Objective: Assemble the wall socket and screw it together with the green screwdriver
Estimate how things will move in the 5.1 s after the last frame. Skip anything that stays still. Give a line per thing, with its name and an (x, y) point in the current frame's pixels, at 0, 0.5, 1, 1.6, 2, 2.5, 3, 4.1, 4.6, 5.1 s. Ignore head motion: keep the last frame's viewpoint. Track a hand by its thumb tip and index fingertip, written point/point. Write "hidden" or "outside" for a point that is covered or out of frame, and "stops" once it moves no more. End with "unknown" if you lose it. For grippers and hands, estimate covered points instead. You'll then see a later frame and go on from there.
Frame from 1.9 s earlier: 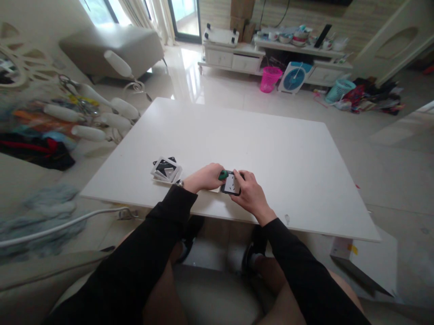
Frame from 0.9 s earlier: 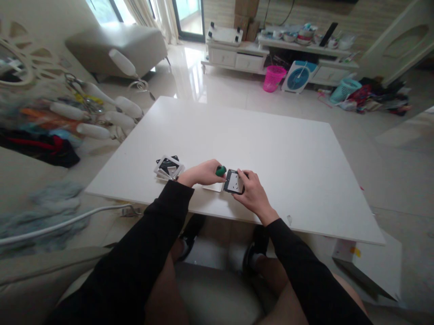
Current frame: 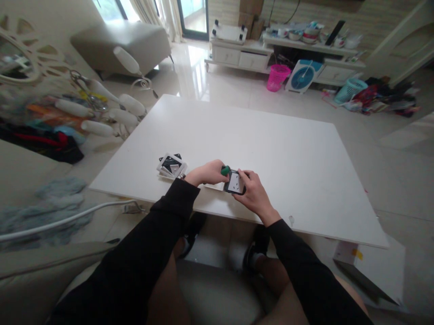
green-handled screwdriver: (225, 170) (226, 170) (225, 169) (226, 171) (226, 169) (223, 166) (216, 159) (230, 164) (232, 164) (233, 166)
left hand: (227, 182)/(224, 183) (227, 182)/(225, 182) (228, 183)/(224, 181) (226, 183)/(224, 183) (225, 182)/(224, 182) (227, 177)/(222, 176) (219, 125)/(219, 139) (234, 139)/(235, 152) (236, 142)/(238, 154) (239, 149)/(240, 153)
right hand: (236, 192)/(236, 169) (235, 193)/(235, 169) (235, 193)/(235, 169) (234, 193)/(234, 170) (234, 193)/(235, 170) (233, 194)/(235, 169) (235, 196)/(237, 175) stops

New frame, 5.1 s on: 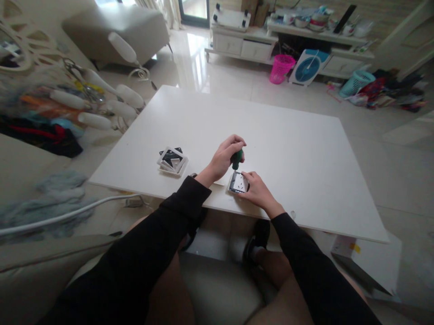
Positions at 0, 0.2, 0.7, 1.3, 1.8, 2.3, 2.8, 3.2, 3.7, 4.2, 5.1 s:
left hand: (243, 143)/(243, 147) (246, 143)/(242, 149) (250, 142)/(245, 151) (255, 141)/(246, 152) (254, 141)/(246, 152) (254, 144)/(248, 155) (253, 143)/(247, 155) (253, 142)/(246, 153) (253, 142)/(247, 153) (253, 142)/(246, 152) (248, 137)/(246, 152)

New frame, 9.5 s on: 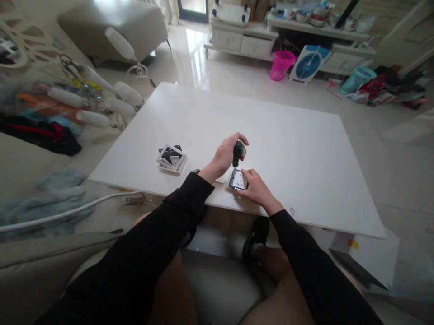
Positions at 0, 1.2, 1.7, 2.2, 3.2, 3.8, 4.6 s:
green-handled screwdriver: (237, 156) (243, 160) (228, 148) (239, 156) (267, 155) (259, 160) (258, 161)
left hand: (243, 128)/(247, 146) (258, 134)/(253, 154) (225, 117)/(231, 135) (235, 130)/(237, 141) (227, 189)/(235, 173) (235, 192)/(239, 177) (237, 192)/(240, 177)
right hand: (237, 191)/(238, 170) (236, 190)/(238, 171) (235, 193)/(239, 170) (245, 167)/(244, 163) (260, 159)/(265, 157) (250, 166)/(259, 157) (250, 168)/(260, 158)

